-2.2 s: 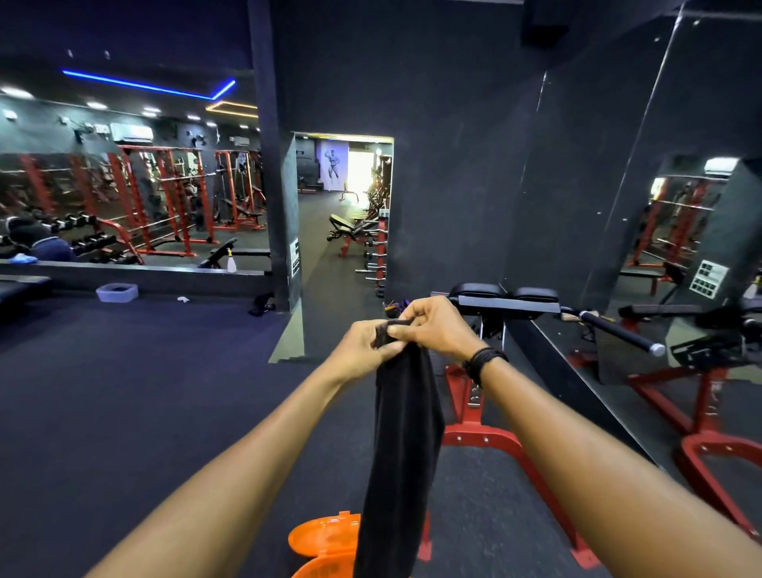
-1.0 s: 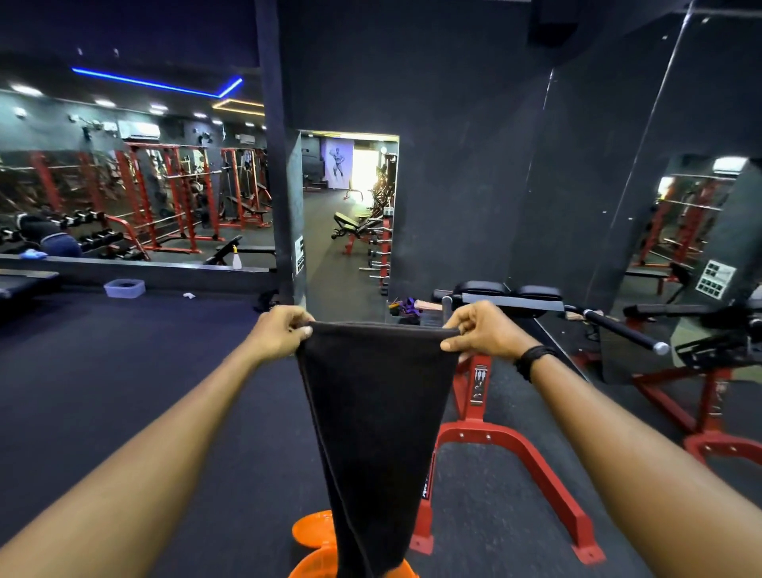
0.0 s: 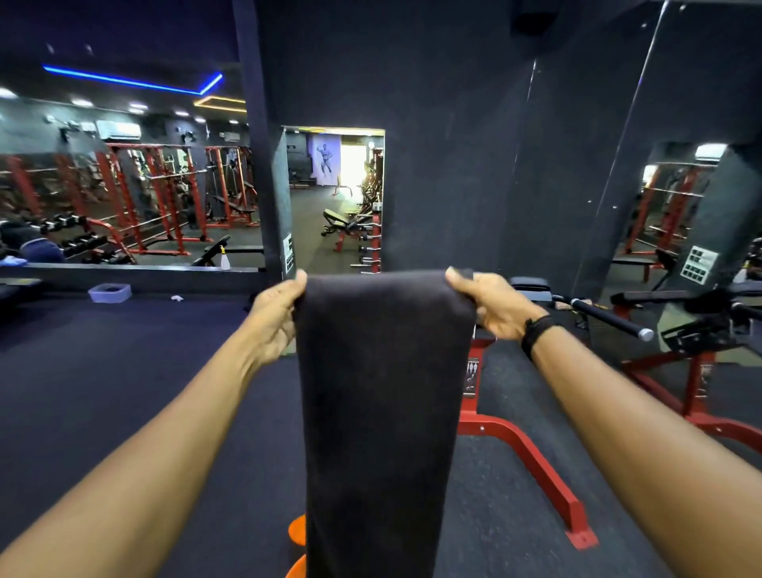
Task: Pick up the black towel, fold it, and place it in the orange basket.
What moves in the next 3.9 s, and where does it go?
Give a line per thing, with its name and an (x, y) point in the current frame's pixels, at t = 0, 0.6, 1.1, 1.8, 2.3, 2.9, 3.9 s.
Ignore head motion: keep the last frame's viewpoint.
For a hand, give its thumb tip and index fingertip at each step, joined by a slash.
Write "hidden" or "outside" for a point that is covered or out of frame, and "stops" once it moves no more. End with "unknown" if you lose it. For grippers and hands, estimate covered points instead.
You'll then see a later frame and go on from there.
black towel: (381, 417) (364, 423) (348, 423) (353, 398) (349, 405) (353, 413) (359, 430)
left hand: (317, 281)/(322, 295) (322, 343)/(318, 340) (301, 316)/(298, 308) (295, 310)/(292, 303) (292, 309)/(291, 292) (301, 341)/(285, 304) (307, 328)/(302, 326)
right hand: (442, 278)/(436, 289) (406, 353)/(403, 342) (397, 335)/(391, 329) (411, 301)/(408, 295) (405, 336)/(408, 318) (415, 334)/(422, 304) (426, 330)/(433, 327)

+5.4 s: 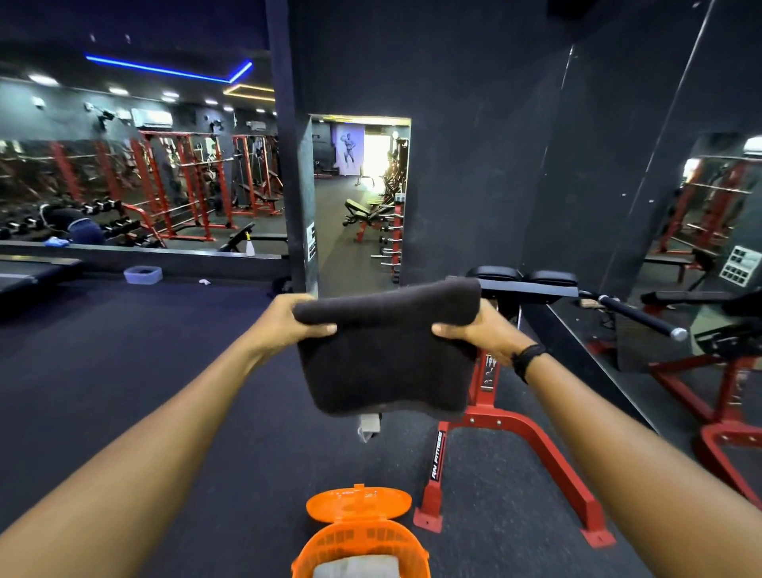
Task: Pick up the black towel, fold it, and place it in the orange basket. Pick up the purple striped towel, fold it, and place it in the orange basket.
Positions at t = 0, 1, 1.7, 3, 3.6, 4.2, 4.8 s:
black towel: (388, 352) (414, 358) (418, 470) (344, 475) hidden hidden hidden
left hand: (333, 327)/(329, 311) (331, 334)/(321, 328) (352, 437)/(347, 431) (397, 352)/(396, 346) (619, 295)/(617, 268) unknown
right hand: (436, 328)/(436, 304) (420, 315)/(422, 306) (423, 450)/(431, 441) (461, 372)/(486, 360) outside unknown

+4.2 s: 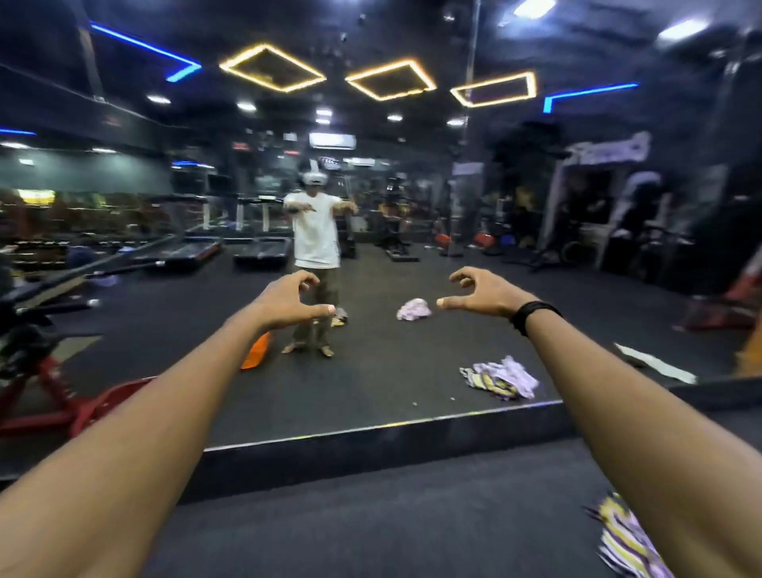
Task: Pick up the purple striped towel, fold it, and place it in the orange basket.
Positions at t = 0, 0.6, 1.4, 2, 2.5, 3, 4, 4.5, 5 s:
purple and white striped towel: (643, 542) (643, 542) (643, 542) (643, 542) (643, 542) (643, 542) (690, 486) (739, 356) (743, 309)
left hand: (333, 311)/(318, 286) (560, 339)/(545, 315) (637, 310)/(634, 299) (705, 337)/(698, 328) (712, 374)/(705, 369) (695, 448)/(692, 445) (683, 454)/(681, 450) (710, 329)/(704, 324) (664, 261)/(654, 253)
right hand: (435, 303)/(448, 282) (673, 354)/(692, 338) (716, 330)/(745, 325) outside outside (718, 479)/(729, 485) (723, 486)/(716, 481) (750, 327)/(741, 324) (719, 257)/(715, 260)

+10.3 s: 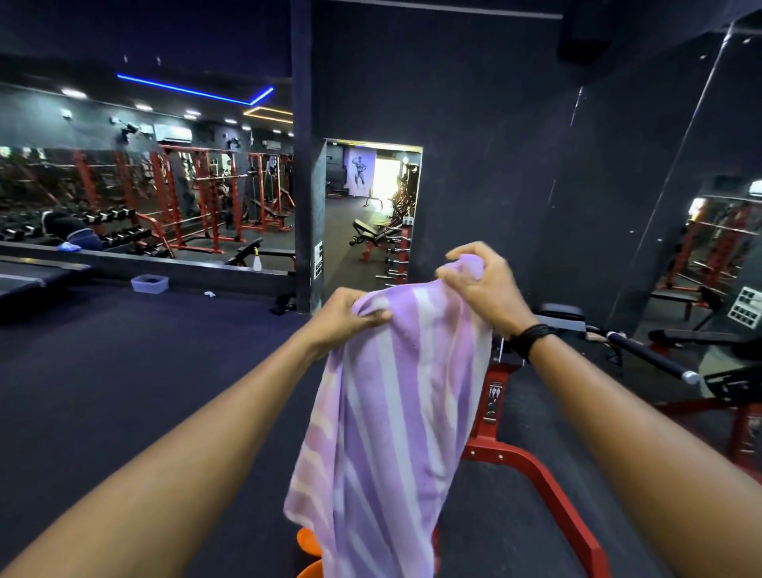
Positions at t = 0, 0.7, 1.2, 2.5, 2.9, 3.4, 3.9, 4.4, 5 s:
purple and white striped towel: (399, 417) (415, 406) (405, 427) (386, 441) (386, 442) (404, 428) (368, 379) (383, 394) (378, 367)
left hand: (400, 316)/(390, 322) (320, 339)/(335, 336) (396, 316)/(396, 318) (406, 311)/(414, 319) (412, 330)/(412, 324) (385, 288)/(399, 290) (280, 255)/(289, 251) (268, 251)/(279, 257) (250, 196)/(265, 210)
right hand: (434, 280)/(441, 268) (476, 265)/(484, 284) (409, 318)/(420, 323) (404, 315)/(405, 317) (423, 331)/(397, 320) (403, 340)/(404, 322) (474, 325)/(504, 334) (497, 262)/(513, 275) (515, 234)/(531, 246)

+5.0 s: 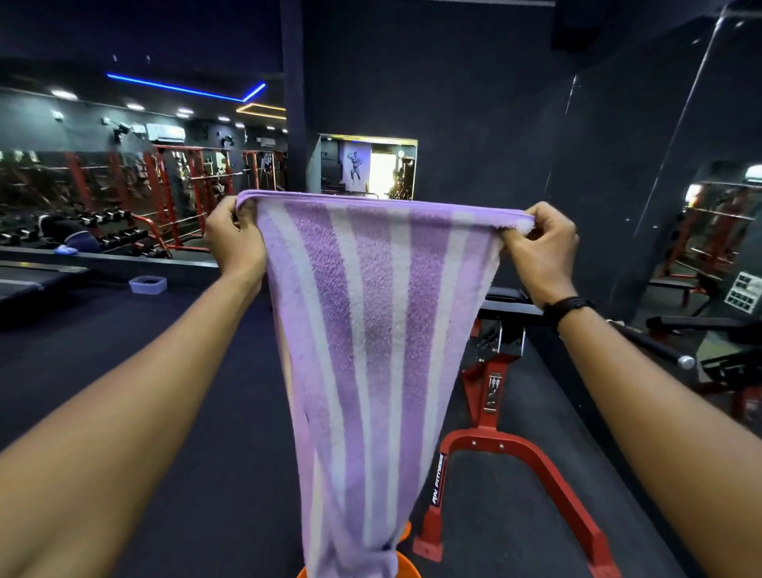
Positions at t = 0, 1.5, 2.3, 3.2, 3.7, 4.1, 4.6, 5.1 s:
purple and white striped towel: (375, 358) (373, 408) (379, 463) (385, 399) (383, 426) (370, 436) (371, 404) (378, 375)
left hand: (244, 192)/(259, 206) (269, 218)/(276, 240) (315, 345)/(307, 340) (316, 277)/(319, 288) (315, 336)/(318, 337) (320, 324)/(317, 318) (297, 275)/(285, 263) (303, 259)/(291, 242)
right hand: (506, 223)/(523, 235) (491, 252)/(525, 247) (466, 346)/(471, 356) (468, 318)/(451, 306) (462, 327)/(449, 322) (443, 358)/(432, 337) (444, 277)/(446, 269) (472, 239)/(478, 239)

